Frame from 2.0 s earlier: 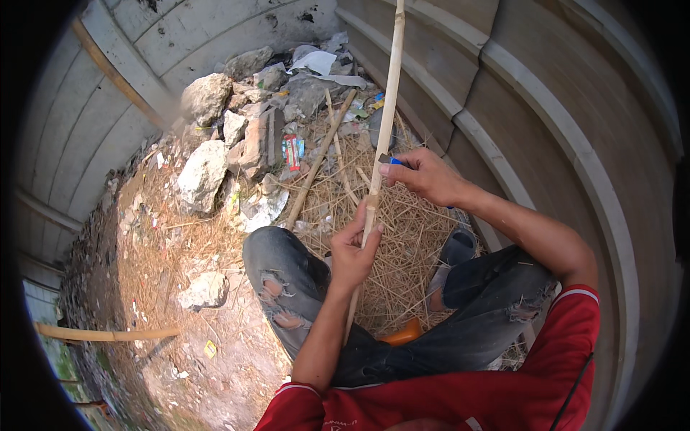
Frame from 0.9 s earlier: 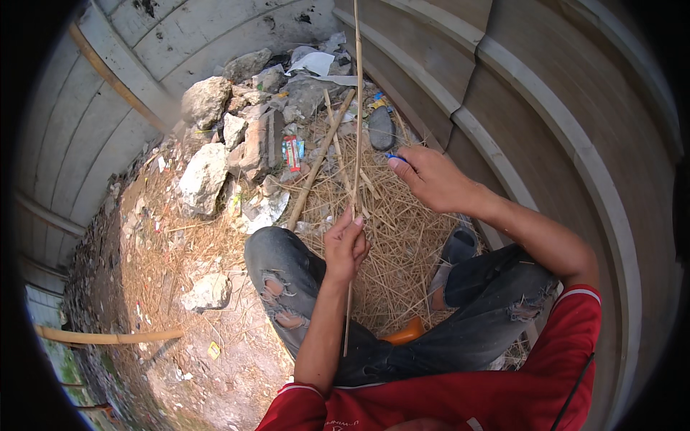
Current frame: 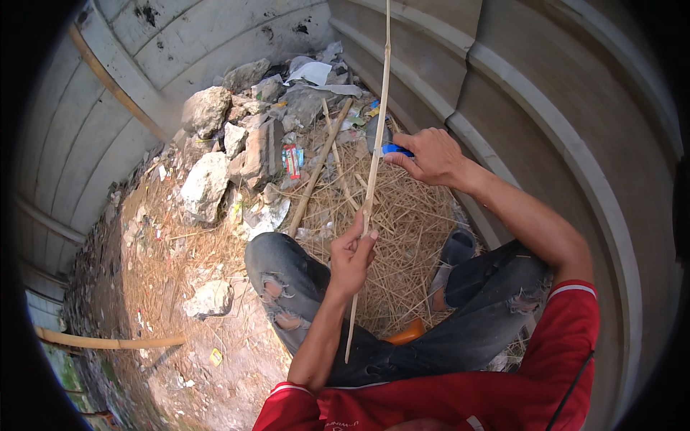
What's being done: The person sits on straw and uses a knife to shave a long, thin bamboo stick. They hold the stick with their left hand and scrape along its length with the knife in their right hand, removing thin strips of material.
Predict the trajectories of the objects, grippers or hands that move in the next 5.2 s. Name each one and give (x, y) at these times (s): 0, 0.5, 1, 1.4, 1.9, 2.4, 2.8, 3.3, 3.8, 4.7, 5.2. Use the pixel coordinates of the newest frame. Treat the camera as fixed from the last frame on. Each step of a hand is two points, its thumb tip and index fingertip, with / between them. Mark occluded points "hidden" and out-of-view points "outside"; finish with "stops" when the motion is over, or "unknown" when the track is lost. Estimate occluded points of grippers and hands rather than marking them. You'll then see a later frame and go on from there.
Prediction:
long thin bamboo stick: (374, 170) (447, 233) (367, 192) (372, 188) (371, 174) (346, 168) (369, 198) (383, 200) (389, 195) (356, 193) (362, 197)
blue utility knife: (397, 151) (411, 121) (426, 90) (404, 128) (406, 130) (365, 195) (408, 96) (446, 93) (422, 119) (372, 225) (385, 176)
left hand: (375, 234)/(366, 208) (382, 336)/(384, 311) (362, 283)/(356, 253) (369, 266)/(354, 235) (368, 232)/(369, 214) (342, 211)/(347, 192) (352, 253)/(367, 241) (365, 264)/(375, 270) (372, 254)/(374, 245) (349, 234)/(362, 223) (314, 233)/(365, 216)
right hand: (389, 161)/(399, 151) (484, 50)/(491, 68) (405, 90)/(410, 109) (382, 137)/(389, 146) (385, 137)/(392, 145) (363, 209)/(381, 193) (400, 100)/(418, 105) (428, 94)/(442, 112) (398, 137)/(416, 141) (368, 235)/(381, 227) (375, 190)/(393, 185)

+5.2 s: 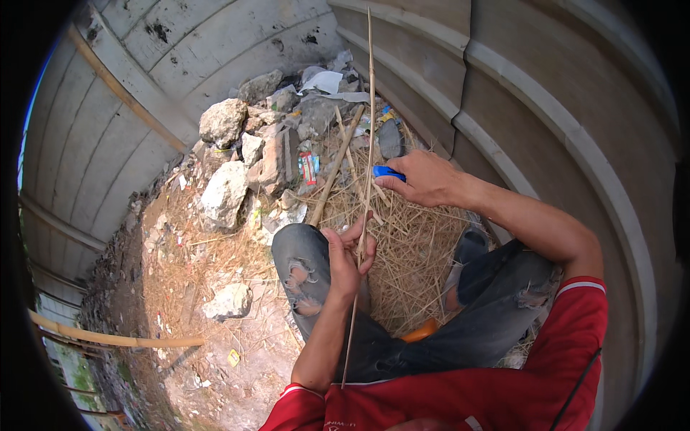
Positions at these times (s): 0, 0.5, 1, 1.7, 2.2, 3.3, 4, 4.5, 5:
long thin bamboo stick: (368, 194) (367, 197) (389, 203) (382, 172) (374, 180) (376, 204) stops
blue utility knife: (388, 173) (384, 173) (419, 114) (422, 116) (393, 148) (400, 118) (418, 126) (411, 123) (403, 120)
left hand: (323, 226)/(373, 212) (336, 241)/(368, 225) (377, 268)/(377, 249) (372, 222)/(368, 204) (372, 218)/(371, 199) (372, 238)/(381, 224) stops
right hand: (379, 186)/(398, 182) (380, 183)/(397, 175) (412, 121)/(429, 123) (404, 121)/(417, 129) (379, 159)/(395, 161) (395, 124)/(412, 124) (410, 138)/(425, 135) (401, 124)/(410, 148) (397, 126)/(415, 126)

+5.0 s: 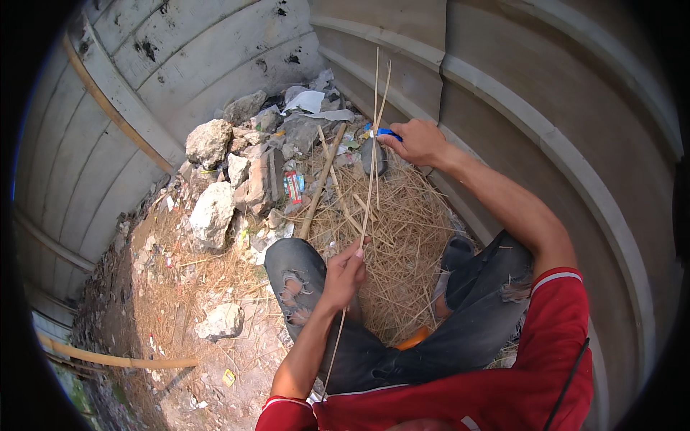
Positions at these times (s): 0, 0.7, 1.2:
blue utility knife: (386, 134) (410, 121) (379, 160)
left hand: (360, 248)/(371, 237) (370, 208)/(377, 202) (366, 203)/(369, 195)
right hand: (380, 139)/(397, 139) (391, 125)/(399, 140) (365, 173)/(380, 172)

